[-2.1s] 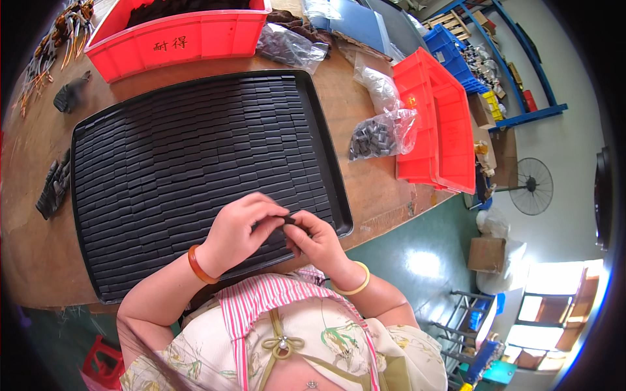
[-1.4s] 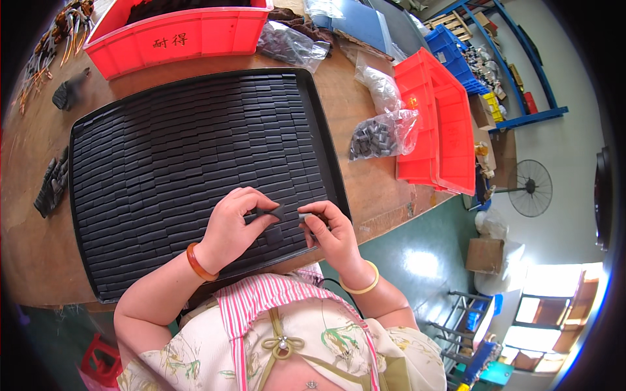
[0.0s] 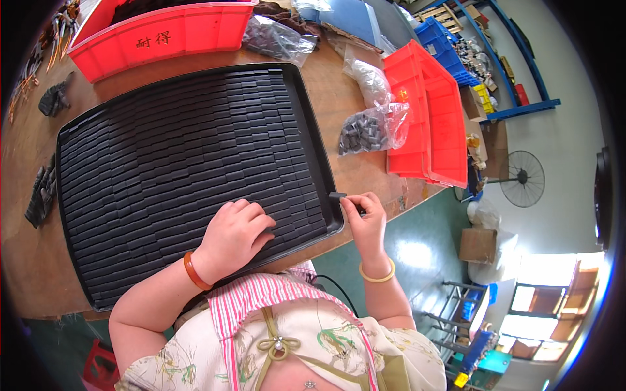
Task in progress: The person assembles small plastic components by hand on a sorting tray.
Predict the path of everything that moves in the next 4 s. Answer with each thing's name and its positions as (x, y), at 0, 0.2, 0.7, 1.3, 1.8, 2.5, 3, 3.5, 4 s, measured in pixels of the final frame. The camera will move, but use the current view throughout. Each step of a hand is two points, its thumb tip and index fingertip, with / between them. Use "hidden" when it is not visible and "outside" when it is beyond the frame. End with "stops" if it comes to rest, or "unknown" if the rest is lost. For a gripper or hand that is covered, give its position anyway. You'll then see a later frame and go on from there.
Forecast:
small black sleeve: (337, 196) (333, 210) (331, 220) stops
small black sleeve: hidden hidden hidden (279, 227) (275, 222) (276, 224) (327, 195) (333, 206) (332, 207)
small gray cylindrical core: hidden hidden hidden hidden (298, 228) (284, 224) hidden hidden hidden
left hand: (267, 237)/(272, 221) (264, 244)/(269, 229) (263, 241)/(264, 230) (274, 236)/(277, 218) (270, 232)/(272, 219) (273, 235)/(273, 220) (271, 231)/(276, 211) (265, 225)/(272, 215) (265, 224)/(272, 217)
right hand: (342, 202)/(343, 201) (336, 214)/(342, 217) (339, 218)/(341, 211) (285, 229)/(285, 227) (302, 227)/(298, 224) (282, 230)/(289, 221) (332, 206)/(335, 206) (343, 208)/(346, 212) (340, 214)/(340, 208)

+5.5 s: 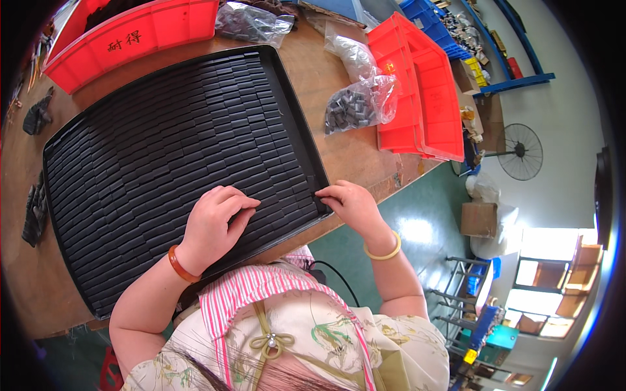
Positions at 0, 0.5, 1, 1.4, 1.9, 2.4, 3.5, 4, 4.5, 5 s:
small black sleeve: hidden hidden hidden hidden hidden (260, 210) (257, 206) (258, 209) (266, 226) (318, 180)
left hand: (249, 212)/(253, 205) (248, 212)/(253, 205) (248, 210)/(253, 205) (243, 208)/(247, 202) (239, 221)/(240, 208) (255, 221)/(255, 206) (251, 218)/(257, 199) (254, 220)/(257, 202) (259, 231)/(267, 213) (234, 209)/(235, 193)
right hand: (325, 200)/(321, 194) (327, 185)/(324, 178) (317, 182)/(316, 177) (320, 184)/(319, 177) (320, 184)/(320, 178) (267, 221)/(269, 218) (268, 212)/(269, 197) (264, 213)/(269, 207) (272, 230)/(277, 215) (311, 174)/(317, 174)

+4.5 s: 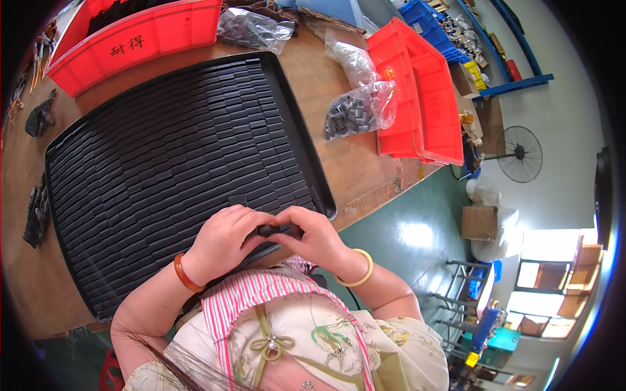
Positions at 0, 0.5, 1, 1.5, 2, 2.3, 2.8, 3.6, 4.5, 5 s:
small black sleeve: (268, 231) (320, 186) (323, 193) (323, 196) hidden hidden hidden hidden hidden hidden
small black sleeve: hidden (240, 202) (247, 206) (254, 211) (262, 215) (269, 212) (260, 210) (260, 211) (265, 215) (271, 233)
small gray cylindrical core: hidden hidden hidden hidden hidden hidden (289, 221) (283, 210) (274, 211) hidden
left hand: (262, 236)/(269, 217) (237, 213)/(238, 198) (236, 205)/(236, 200) (239, 206)/(238, 202) (255, 222)/(257, 213) (259, 224)/(264, 205) (253, 222)/(255, 207) (255, 223)/(258, 207) (260, 228)/(263, 208) (268, 243)/(278, 218)
right hand: (274, 235)/(279, 220) (312, 179)/(318, 179) (315, 192)/(322, 192) (317, 194)/(326, 195) (284, 215)/(288, 211) (266, 222)/(273, 220) (300, 202)/(285, 201) (283, 209)/(282, 204) (272, 221)/(275, 216) (277, 239)/(280, 230)

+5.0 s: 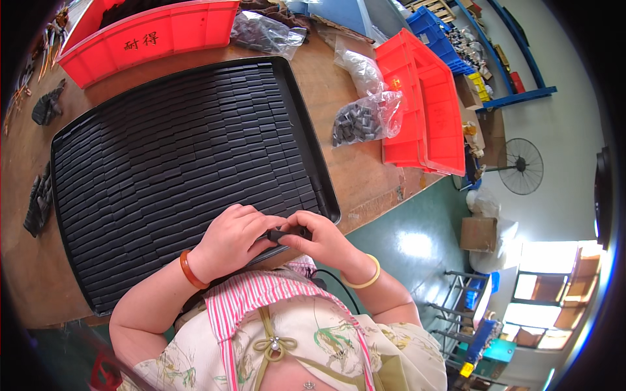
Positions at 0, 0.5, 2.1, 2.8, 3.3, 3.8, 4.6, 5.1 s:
small black sleeve: (276, 235) (317, 167) (323, 182) (319, 174) (313, 168) stops
left hand: (273, 244)/(284, 221) (266, 228)/(274, 210) (264, 228)/(270, 221) unknown
right hand: (281, 241)/(285, 233) (317, 169)/(325, 171) (318, 181)/(327, 184) (316, 170)/(325, 173) (320, 183)/(328, 186) (319, 169)/(321, 161) (323, 172)/(326, 171) (349, 156)/(336, 148)

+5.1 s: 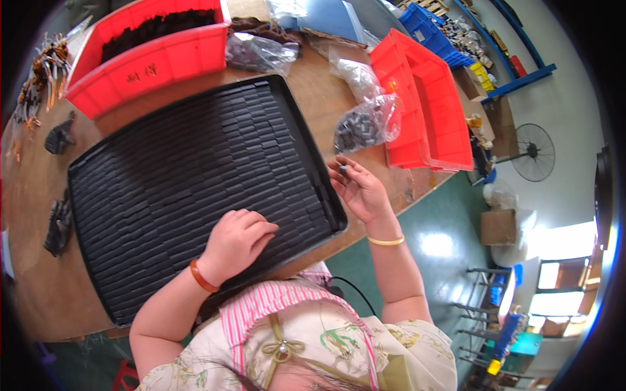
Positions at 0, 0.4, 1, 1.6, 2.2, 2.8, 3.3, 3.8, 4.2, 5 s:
bunch of flat black sleeves: hidden hidden hidden hidden hidden hidden hidden (149, 44) (110, 36) (192, 153)
left hand: (270, 236)/(274, 229) (222, 182)/(226, 173) (169, 23)/(165, 15) (160, 60)/(154, 56) (146, 48)/(140, 31) (192, 59)/(187, 47) (197, 69)/(192, 61) (138, 53)/(140, 45) (113, 36)/(108, 40) (191, 152)/(183, 139)
right hand: (354, 163)/(340, 157) (333, 133)/(325, 142) (319, 128)/(316, 131) (314, 136)/(314, 135) (305, 129)/(304, 129) (306, 128)/(304, 127) (302, 129)/(298, 129) (303, 126)/(299, 128) (304, 124)/(300, 126) (307, 110)/(298, 114)

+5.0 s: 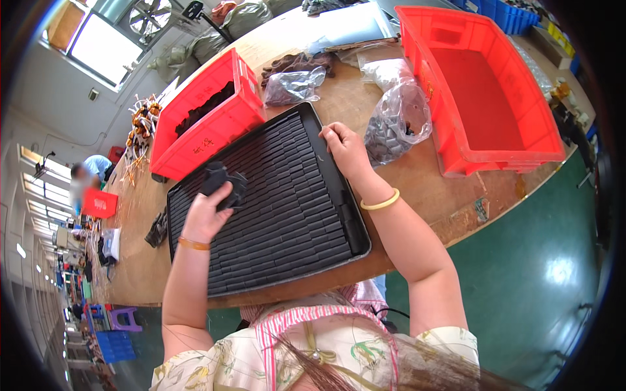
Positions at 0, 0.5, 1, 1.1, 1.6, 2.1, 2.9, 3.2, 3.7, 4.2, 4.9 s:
bunch of flat black sleeves: (223, 185) (214, 173) (182, 113) (183, 114) (179, 114) (171, 114) (203, 170) (265, 207) (272, 211) stops
small black sleeve: hidden hidden hidden hidden hidden hidden hidden hidden (231, 200) (252, 217) (286, 243)
left hand: (224, 184)/(220, 175) (215, 169)/(215, 165) (183, 106)/(181, 105) (181, 108)/(178, 107) (175, 109)/(172, 107) (164, 111)/(164, 109) (200, 157)/(202, 151) (265, 196)/(262, 184) (239, 203)/(236, 180) (275, 251)/(277, 231) (288, 250)/(286, 237)
right hand: (323, 130)/(322, 136) (321, 131)/(321, 136) (320, 144)/(322, 146) (319, 145)/(322, 147) (324, 143)/(327, 143) (327, 140)/(330, 141) (333, 141)/(331, 143) (340, 184)/(336, 188) (338, 214)/(336, 223) (289, 241)/(288, 239) (312, 246)/(312, 230)

